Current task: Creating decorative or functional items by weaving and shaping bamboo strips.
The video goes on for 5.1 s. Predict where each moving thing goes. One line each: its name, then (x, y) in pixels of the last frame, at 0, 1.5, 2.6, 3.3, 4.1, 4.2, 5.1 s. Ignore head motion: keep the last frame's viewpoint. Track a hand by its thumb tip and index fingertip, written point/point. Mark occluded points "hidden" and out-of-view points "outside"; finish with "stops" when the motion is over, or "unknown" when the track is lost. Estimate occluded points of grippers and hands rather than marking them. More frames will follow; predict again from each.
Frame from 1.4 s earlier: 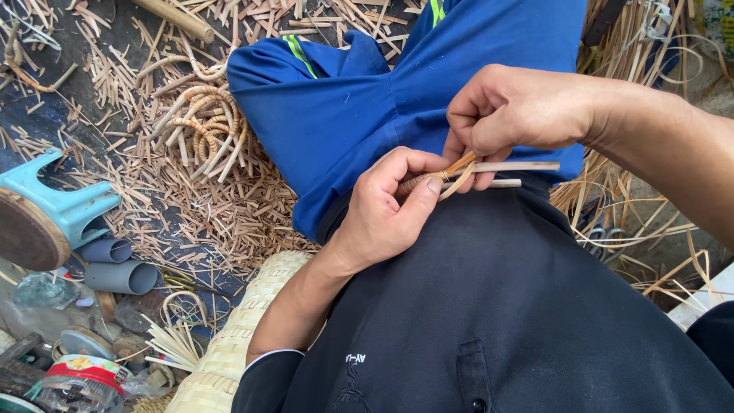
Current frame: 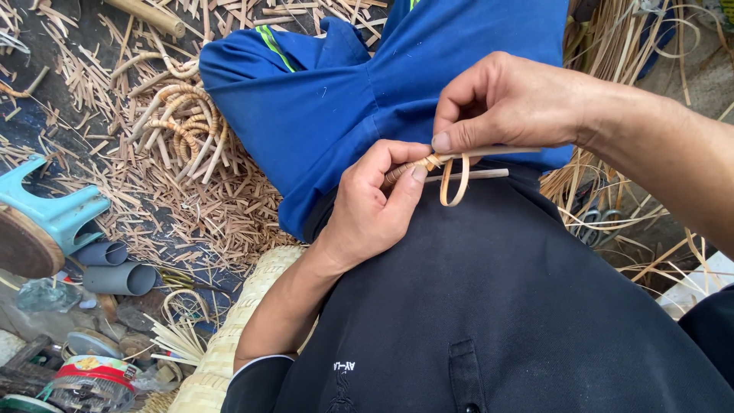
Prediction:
U-shaped bamboo rod: (413, 171) (398, 128) (421, 148) (396, 152) (422, 164) (424, 160) (375, 134)
thin tan bamboo strip: (438, 168) (413, 123) (446, 144) (432, 139) (452, 157) (451, 153) (378, 130)
left hand: (420, 169)/(426, 153) (398, 128)/(400, 111) (433, 159)/(438, 135) (420, 145)/(422, 129) (443, 167)/(443, 145) (456, 181)/(444, 148) (393, 131)/(384, 113)
right hand: (438, 145)/(442, 153) (406, 194)/(417, 198) (459, 159)/(469, 150) (429, 184)/(456, 178) (487, 154)/(489, 172) (485, 152)/(488, 170) (675, 89)/(661, 105)

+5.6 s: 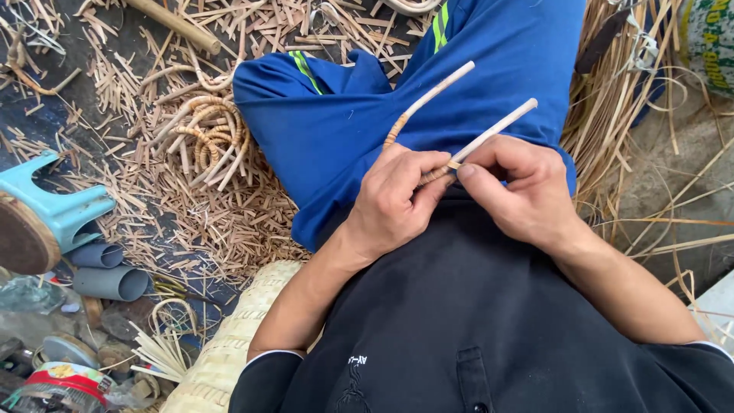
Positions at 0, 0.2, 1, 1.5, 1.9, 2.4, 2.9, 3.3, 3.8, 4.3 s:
U-shaped bamboo rod: (422, 178) (424, 184) (395, 210) (392, 212) (392, 215) (394, 213) (394, 204) (392, 194) (400, 179) (351, 162)
thin tan bamboo strip: (434, 174) (438, 180) (405, 221) (403, 224) (402, 226) (402, 223) (403, 216) (400, 207) (403, 190) (350, 156)
left hand: (445, 176)/(440, 158) (448, 186)/(449, 161) (405, 163)/(417, 155) (400, 172)/(410, 154) (402, 175)/(407, 159) (403, 170)/(409, 158) (405, 157)/(414, 146) (402, 153)/(413, 140) (393, 148)/(414, 130) (340, 129)/(350, 105)
right hand: (465, 167)/(469, 169) (469, 176)/(473, 177) (450, 168)/(423, 138) (424, 166)/(423, 160) (426, 176)/(427, 174) (419, 163)/(419, 160) (424, 144)/(424, 142) (424, 140)/(424, 137) (426, 129)/(423, 127) (454, 122)/(439, 113)

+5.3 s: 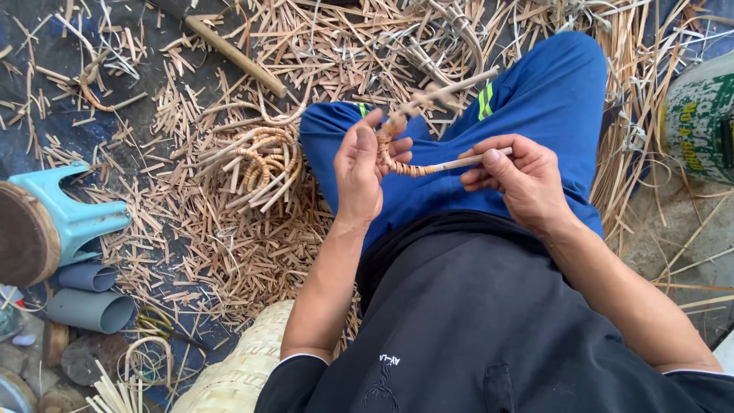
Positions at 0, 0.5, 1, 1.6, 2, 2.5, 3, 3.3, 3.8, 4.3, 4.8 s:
U-shaped bamboo rod: (388, 161) (386, 152) (420, 108) (465, 178) (544, 167) (570, 131) (584, 120) (568, 125) (597, 108) (627, 103) outside
thin tan bamboo strip: (387, 153) (386, 147) hidden hidden hidden (561, 140) (554, 121) (526, 128) (512, 131) (516, 157) (535, 156)
left hand: (371, 131)/(388, 117) (380, 130)/(382, 123) (401, 119)/(409, 125) (472, 137)/(473, 150) (530, 129)/(537, 139) (540, 143)/(537, 152) (539, 146)/(551, 106) (512, 134)/(508, 128) (493, 137)/(488, 160) (531, 133)/(532, 151) (523, 137)/(517, 163)
right hand: (490, 152)/(475, 151) (486, 147)/(476, 144) (464, 207)/(467, 195) (550, 136)/(555, 112) (581, 142)/(597, 120) (585, 133)/(608, 119) (576, 123)/(592, 119) (569, 123)/(584, 122) (589, 113)/(598, 106) (606, 105)/(623, 97) outside

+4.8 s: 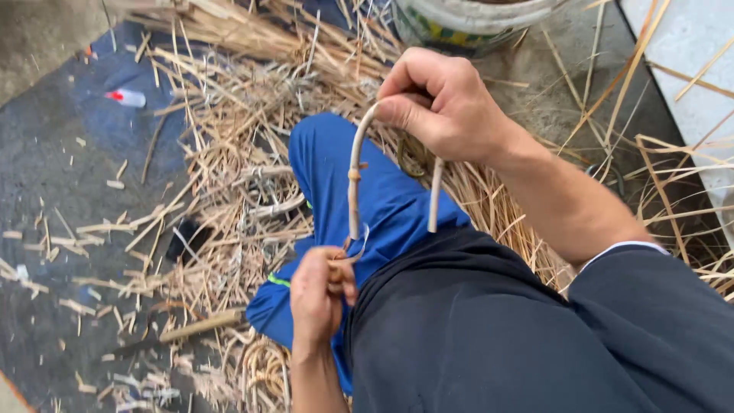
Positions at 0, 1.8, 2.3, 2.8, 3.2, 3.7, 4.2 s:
U-shaped bamboo rod: (384, 106) hidden (347, 253) (292, 277) (287, 264) (290, 266) (283, 264)
left hand: (325, 259)/(347, 264) (352, 219)/(354, 203) (320, 247)/(334, 235) (284, 282)/(297, 264) (296, 274)/(303, 262) (300, 277)/(308, 269) (296, 274)/(302, 268)
right hand: (381, 110)/(389, 103) (711, 30)/(730, 15) (401, 193)/(395, 182) unknown

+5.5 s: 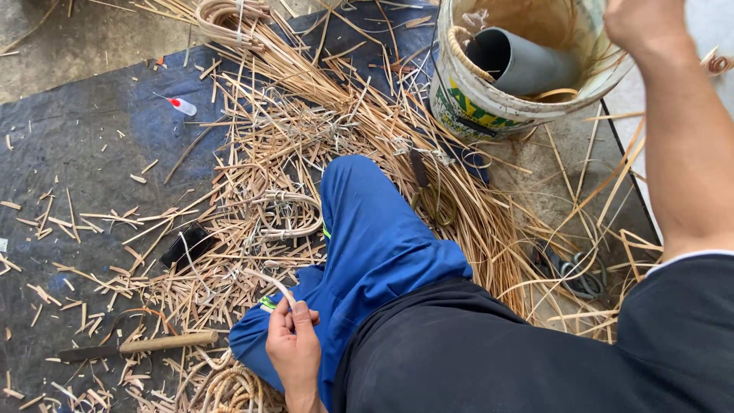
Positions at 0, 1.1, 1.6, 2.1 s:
U-shaped bamboo rod: (287, 295) (295, 292) (276, 282) (251, 190)
left hand: (300, 304)/(294, 297) (300, 309)/(281, 299) (279, 294)/(258, 278) (232, 238)/(270, 211)

